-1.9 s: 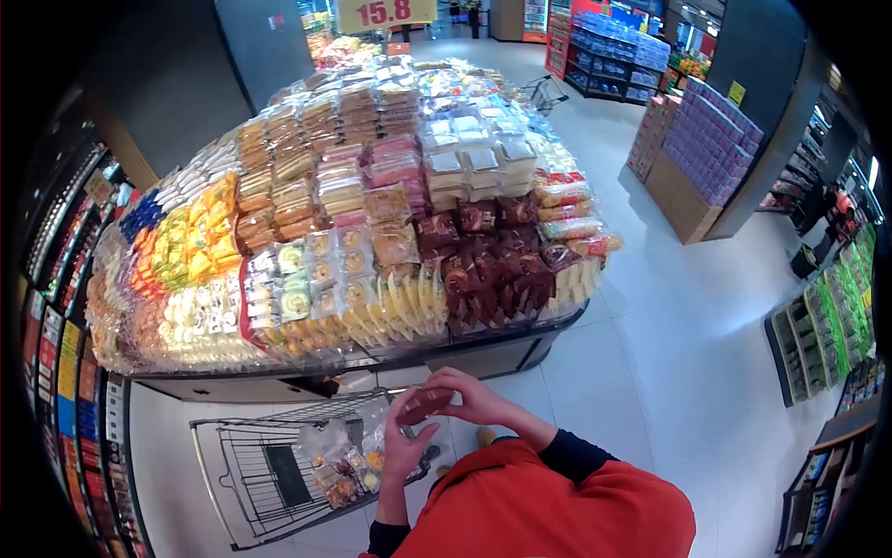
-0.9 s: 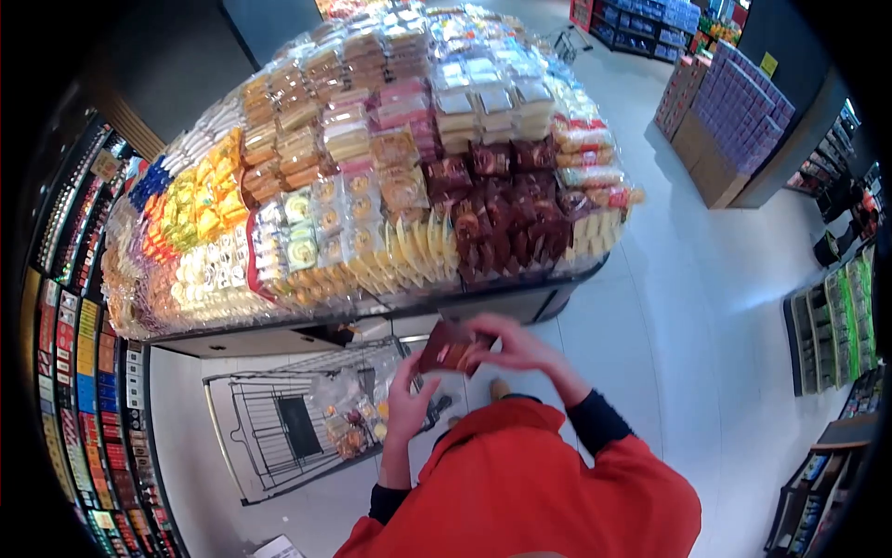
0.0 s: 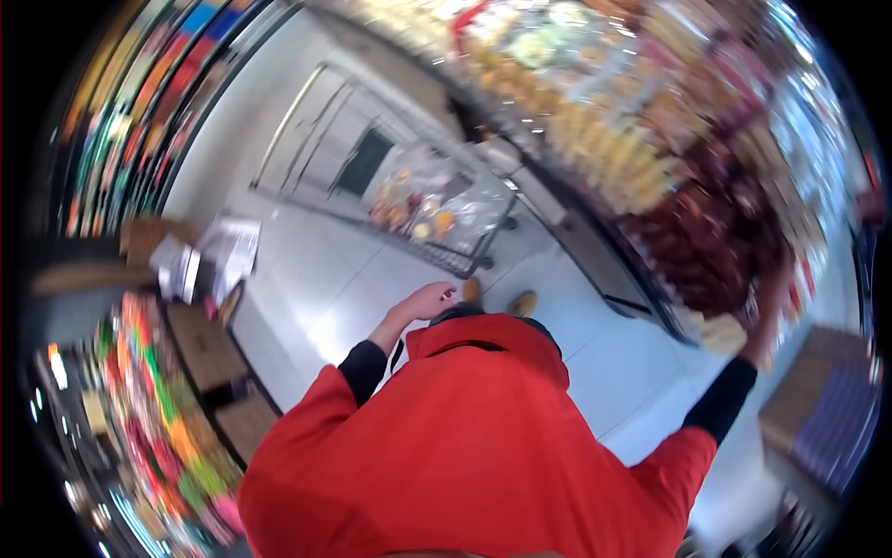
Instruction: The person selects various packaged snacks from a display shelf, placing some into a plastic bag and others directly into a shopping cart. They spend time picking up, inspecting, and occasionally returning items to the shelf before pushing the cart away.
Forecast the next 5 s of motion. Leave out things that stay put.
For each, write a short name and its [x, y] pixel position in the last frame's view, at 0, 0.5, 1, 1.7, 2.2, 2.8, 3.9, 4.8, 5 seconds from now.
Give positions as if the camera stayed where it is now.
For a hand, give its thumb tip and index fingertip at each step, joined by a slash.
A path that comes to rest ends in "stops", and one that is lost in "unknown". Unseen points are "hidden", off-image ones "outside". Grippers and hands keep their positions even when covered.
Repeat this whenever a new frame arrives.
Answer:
dark maroon snack packet: [768, 240] [760, 241] [679, 163] hidden hidden hidden hidden hidden hidden
clear plastic bag: [422, 170] [422, 170] [422, 170] [413, 152] [418, 158] [414, 171] stops
bun in yellow-orange wrapper: [443, 222] [443, 222] [443, 222] [438, 227] [439, 230] [438, 213] [367, 236] [311, 165] [292, 140]
left hand: [457, 303]/[457, 291] [431, 302]/[430, 294] [408, 206]/[403, 194] [398, 164]/[395, 155] [420, 189]/[426, 176] [386, 228]/[390, 216] [349, 236]/[359, 227] [282, 170]/[267, 153] [275, 166]/[263, 149]
right hand: [767, 248]/[775, 232] [768, 253]/[780, 232] [535, 229]/[524, 217] [446, 224]/[444, 209] [444, 235]/[445, 217] [435, 218]/[451, 211] [381, 241]/[391, 230] [309, 184]/[322, 161] [299, 157]/[295, 134]

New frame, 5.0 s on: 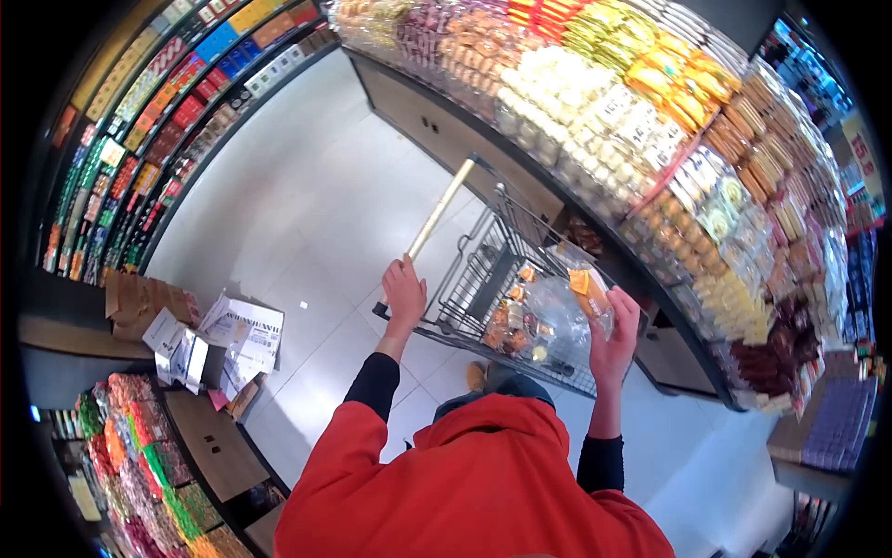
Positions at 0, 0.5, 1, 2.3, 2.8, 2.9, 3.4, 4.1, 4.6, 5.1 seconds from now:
wire shopping cart: [509, 293] [525, 301] [539, 285] stops
bun in yellow-orange wrapper: [591, 297] [480, 194] [300, 180] [324, 61] [332, 16] [338, 10] outside outside outside hidden
left hand: [421, 282]/[406, 254] [399, 252]/[395, 231] [277, 200]/[285, 180] [317, 71]/[319, 68] [327, 25]/[330, 21] [334, 19]/[336, 14] outside outside [347, 37]/[351, 36] [360, 109]/[356, 118]
right hand: [594, 319]/[608, 294] [491, 214]/[502, 187] [316, 192]/[330, 165] [329, 65]/[340, 56] [337, 17]/[343, 11] [343, 10]/[348, 4] outside outside [357, 19]/[359, 21] [387, 109]/[391, 111]

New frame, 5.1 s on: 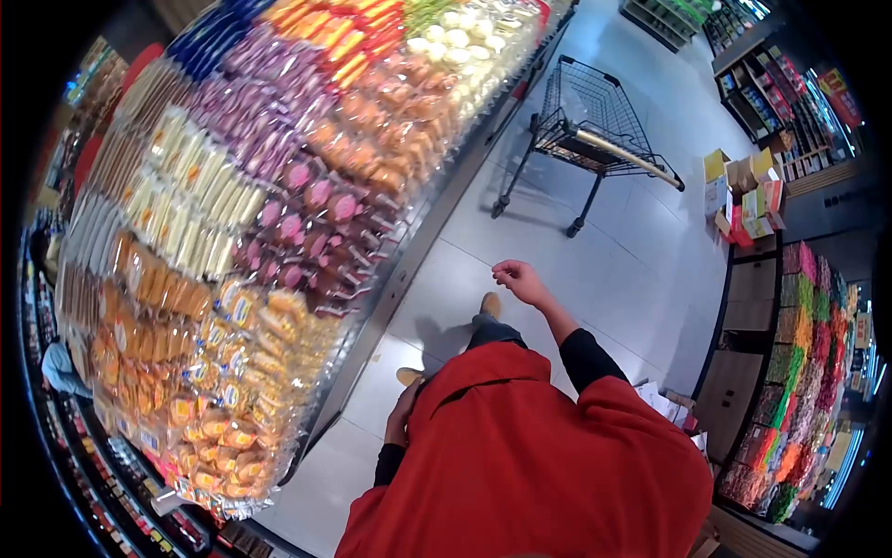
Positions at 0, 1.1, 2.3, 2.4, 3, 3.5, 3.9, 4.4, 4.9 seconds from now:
wire shopping cart: [592, 128] [614, 108] [611, 125] [610, 127] [619, 167] [632, 202] [617, 230] [600, 268] [581, 322]
left hand: [424, 380]/[431, 385] [570, 171]/[565, 176] [593, 152]/[599, 160] [592, 154]/[598, 163] [589, 197]/[597, 207] [602, 254]/[605, 261] [578, 304]/[580, 310] [552, 346]/[550, 351] [529, 408]/[527, 410]
right hand: [497, 274]/[494, 272] [644, 165]/[648, 155] [668, 193]/[670, 193] [666, 197]/[669, 197] [667, 240]/[671, 240] [679, 288]/[683, 284] [667, 330]/[668, 325] [644, 372]/[648, 366] [624, 419]/[630, 412]

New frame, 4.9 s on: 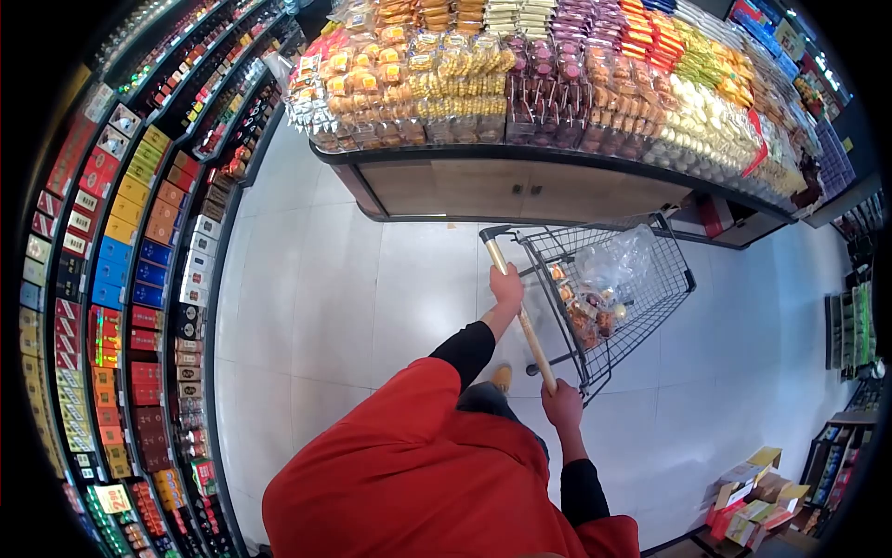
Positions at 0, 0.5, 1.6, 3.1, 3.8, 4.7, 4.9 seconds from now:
wire shopping cart: [602, 293] [555, 300] [540, 257] [656, 239] [669, 249] [681, 229] [679, 219]
brown pastry in clear wrapper: hidden hidden hidden hidden [635, 295] [660, 267] [680, 232]
left hand: [511, 263]/[507, 270] [457, 265]/[455, 270] [451, 218]/[449, 225] [557, 219]/[554, 195] [587, 246]/[577, 238] [611, 243]/[604, 236] [612, 239]/[607, 235]
right hand: [546, 385]/[554, 392] [492, 389]/[501, 396] [455, 342]/[463, 348] [575, 323]/[582, 332] [618, 308]/[624, 305] [662, 278]/[660, 281] [687, 243]/[678, 243]

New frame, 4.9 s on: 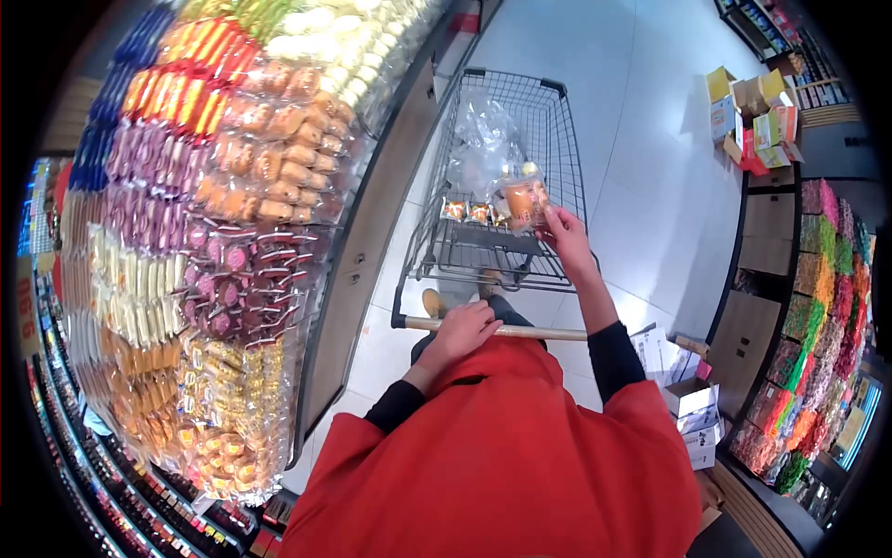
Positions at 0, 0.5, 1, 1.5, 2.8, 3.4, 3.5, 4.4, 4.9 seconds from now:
wire shopping cart: [502, 181] [481, 219] [481, 219] [481, 219] [534, 211] [533, 207] [535, 208] [515, 208] [507, 195]
brown pastry in clear wrapper: [524, 202] [407, 256] [352, 289] [365, 280] [219, 179] [221, 178] [222, 179] [220, 194] [220, 194]
left hand: [498, 322]/[488, 321] [409, 301]/[384, 262] [348, 322]/[321, 292] [358, 318]/[330, 290] [239, 149]/[225, 147] [246, 157]/[219, 141] [246, 157]/[218, 141] [472, 312]/[457, 307] [477, 311]/[459, 308]
right hand: [547, 209]/[537, 215] [435, 267]/[428, 261] [371, 293]/[364, 268] [386, 293]/[378, 266] [423, 329]/[432, 316] [422, 331]/[435, 319] [422, 331]/[436, 319] [468, 331]/[478, 318] [532, 303]/[536, 310]

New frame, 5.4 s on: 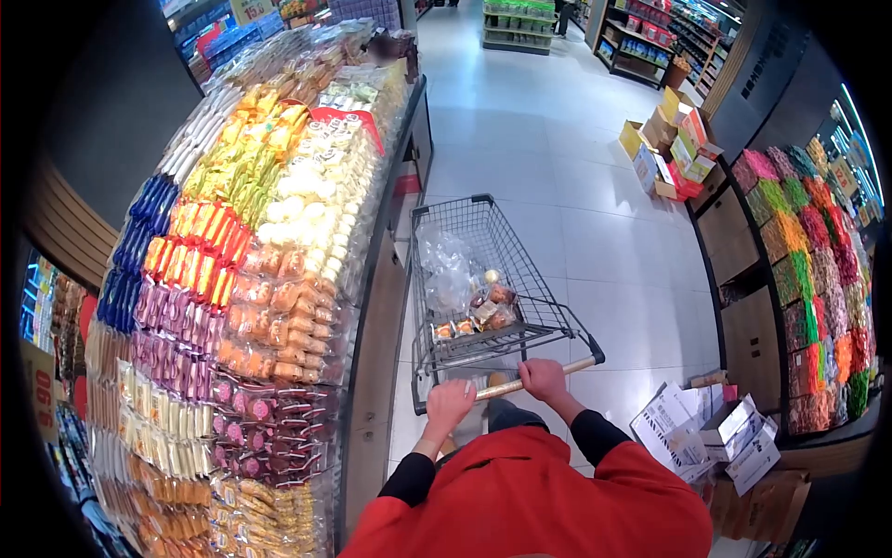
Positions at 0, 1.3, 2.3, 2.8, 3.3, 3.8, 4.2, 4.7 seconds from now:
wire shopping cart: [477, 286] [481, 241] [466, 248] [463, 270] stops
brown pastry in clear wrapper: [499, 294] [500, 266] [460, 258] [391, 314] [370, 329] [366, 340] [370, 344] [392, 348]
left hand: [473, 386]/[463, 391] [464, 347]/[457, 341] [460, 344]/[459, 347] [378, 330]/[382, 315] [373, 348]/[356, 330] [386, 357]/[357, 332] [382, 359]/[360, 344] [390, 354]/[378, 346]
right hand: [521, 366]/[527, 374] [505, 275]/[506, 264] [480, 271]/[470, 256] [415, 320]/[401, 296] [402, 331]/[389, 307] [405, 334]/[385, 308] [401, 337]/[387, 318] [425, 336]/[417, 330]

